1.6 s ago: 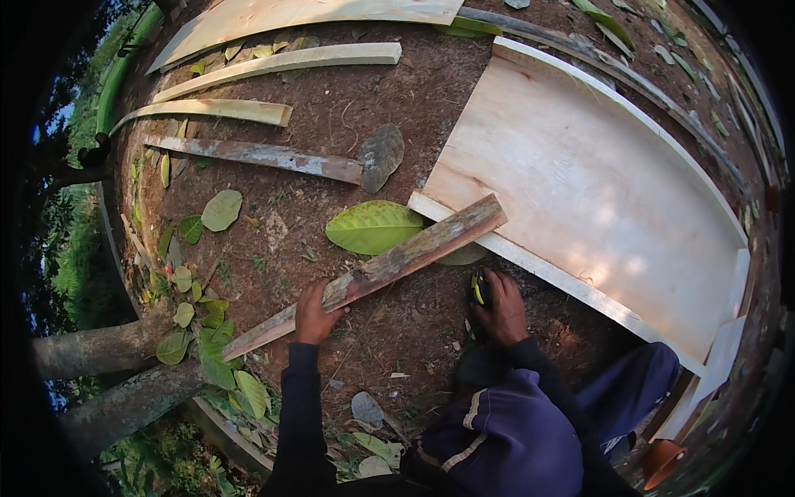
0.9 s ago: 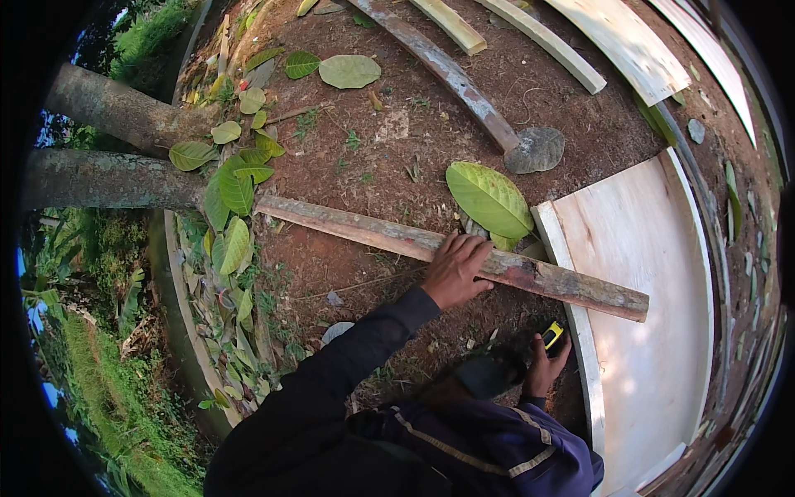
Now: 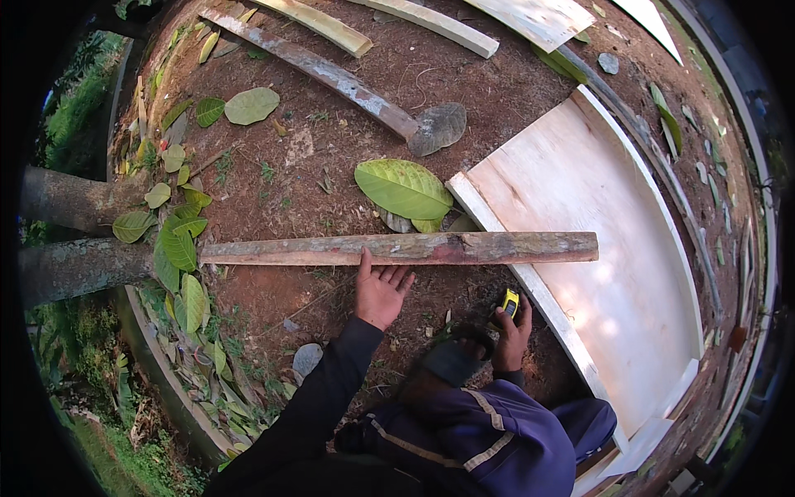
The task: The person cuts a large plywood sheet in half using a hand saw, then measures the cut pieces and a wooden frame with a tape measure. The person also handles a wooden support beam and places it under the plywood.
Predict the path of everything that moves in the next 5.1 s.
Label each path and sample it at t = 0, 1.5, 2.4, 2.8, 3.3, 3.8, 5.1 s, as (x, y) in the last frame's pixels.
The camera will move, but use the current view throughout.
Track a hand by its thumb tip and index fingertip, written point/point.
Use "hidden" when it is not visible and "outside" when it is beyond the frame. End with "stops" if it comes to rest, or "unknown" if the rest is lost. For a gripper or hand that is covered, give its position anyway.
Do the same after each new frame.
long brown wooden beam: (397, 248) (449, 263) (474, 265) (455, 261) (472, 277) (472, 267) (472, 267)
yellow and black tape measure: (511, 304) (536, 354) (480, 337) (439, 323) (434, 326) (477, 329) (358, 235)
left hand: (363, 249)/(388, 257) (386, 239)/(387, 228) (483, 359)/(490, 321) (448, 321)/(450, 314) (439, 326)/(440, 317) (480, 345)/(486, 315) (371, 241)/(358, 232)
right hand: (501, 309)/(518, 294) (548, 357)/(546, 334) (509, 333)/(521, 325) (631, 303)/(619, 279) (641, 329)/(630, 301) (560, 324)/(573, 314) (627, 311)/(637, 309)

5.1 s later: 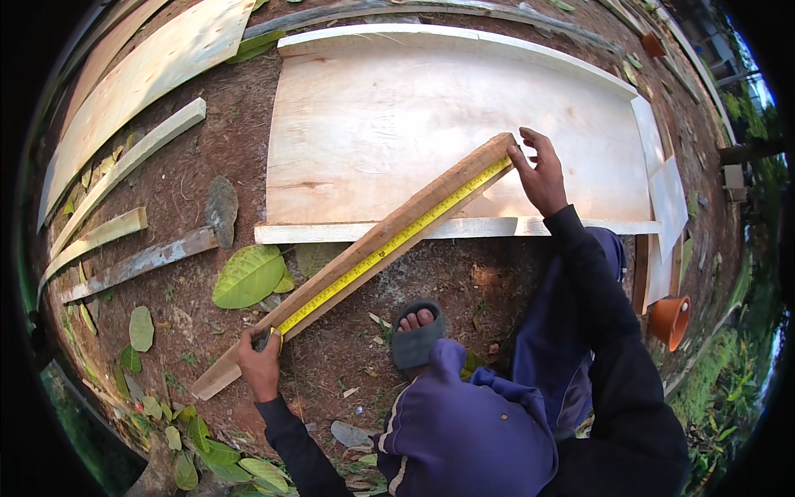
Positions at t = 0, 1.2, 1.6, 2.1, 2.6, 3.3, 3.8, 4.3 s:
long brown wooden beam: (348, 267) (477, 218) (578, 257) (593, 273) (589, 270) (609, 219) (598, 210) (591, 206)
yellow and black tape measure: (263, 338) (319, 244) (546, 222) (584, 258) (570, 266) (605, 216) (591, 209) (582, 198)
left hand: (273, 332)/(262, 335) (322, 250)/(310, 233) (528, 230)/(506, 211) (573, 266)/(551, 249) (563, 272)/(538, 257) (591, 216)/(573, 199) (577, 210)/(561, 193) (569, 201)/(550, 190)
right hand: (511, 148)/(522, 132) (471, 223)/(474, 206) (583, 284)/(602, 248) (601, 287)/(614, 265) (600, 279)/(609, 262) (618, 237)/(633, 212) (613, 229)/(624, 204) (616, 228)/(632, 198)

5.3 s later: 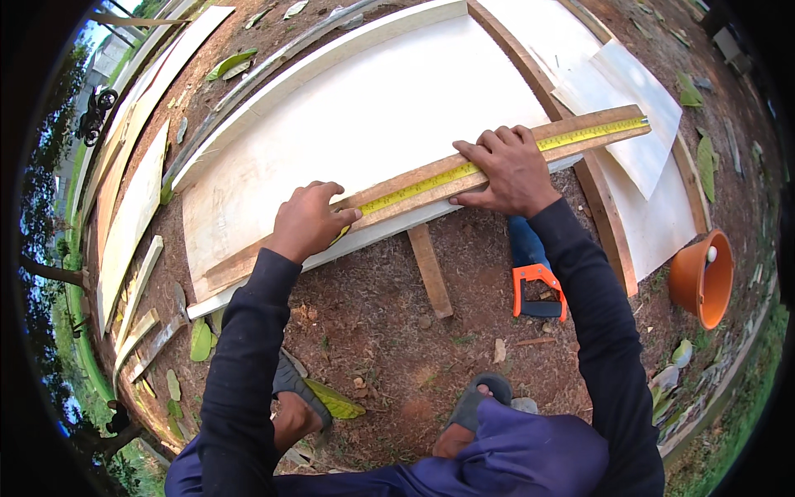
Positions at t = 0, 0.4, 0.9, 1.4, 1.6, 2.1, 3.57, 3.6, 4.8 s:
yellow and black tape measure: (338, 224) (314, 219) (314, 219) (314, 219) (314, 219) (314, 219) (414, 369) (415, 369) (429, 350)
left hand: (356, 212)/(336, 190) (420, 177)/(405, 172) (426, 176)/(406, 176) (426, 178)/(403, 176) (430, 175)/(402, 175) (432, 171)/(405, 173) (419, 178)/(408, 176) (421, 179)/(405, 177) (426, 176)/(400, 174)
right hand: (455, 197)/(462, 144) (454, 196)/(462, 145) (454, 201)/(462, 148) (454, 202)/(462, 148) (454, 202)/(462, 148) (451, 214)/(460, 171) (424, 372)/(410, 354) (424, 374)/(412, 356) (509, 313)/(526, 285)

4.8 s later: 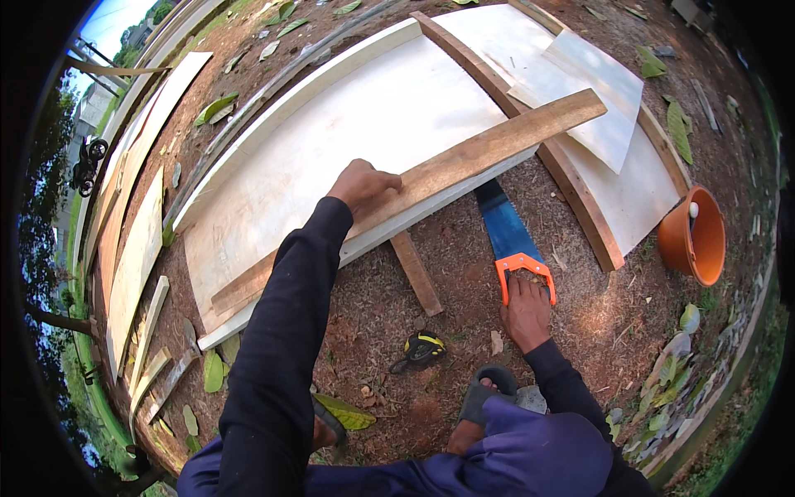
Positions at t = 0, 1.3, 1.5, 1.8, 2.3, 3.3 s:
hand saw with orange handle: (513, 244) (461, 280) (457, 283) (452, 278) (452, 279) (436, 262)
right hand: (501, 307)/(512, 277) (468, 331)/(478, 298) (468, 333)/(477, 300) (469, 332)/(478, 296) (469, 331)/(478, 295) (448, 306)/(457, 267)

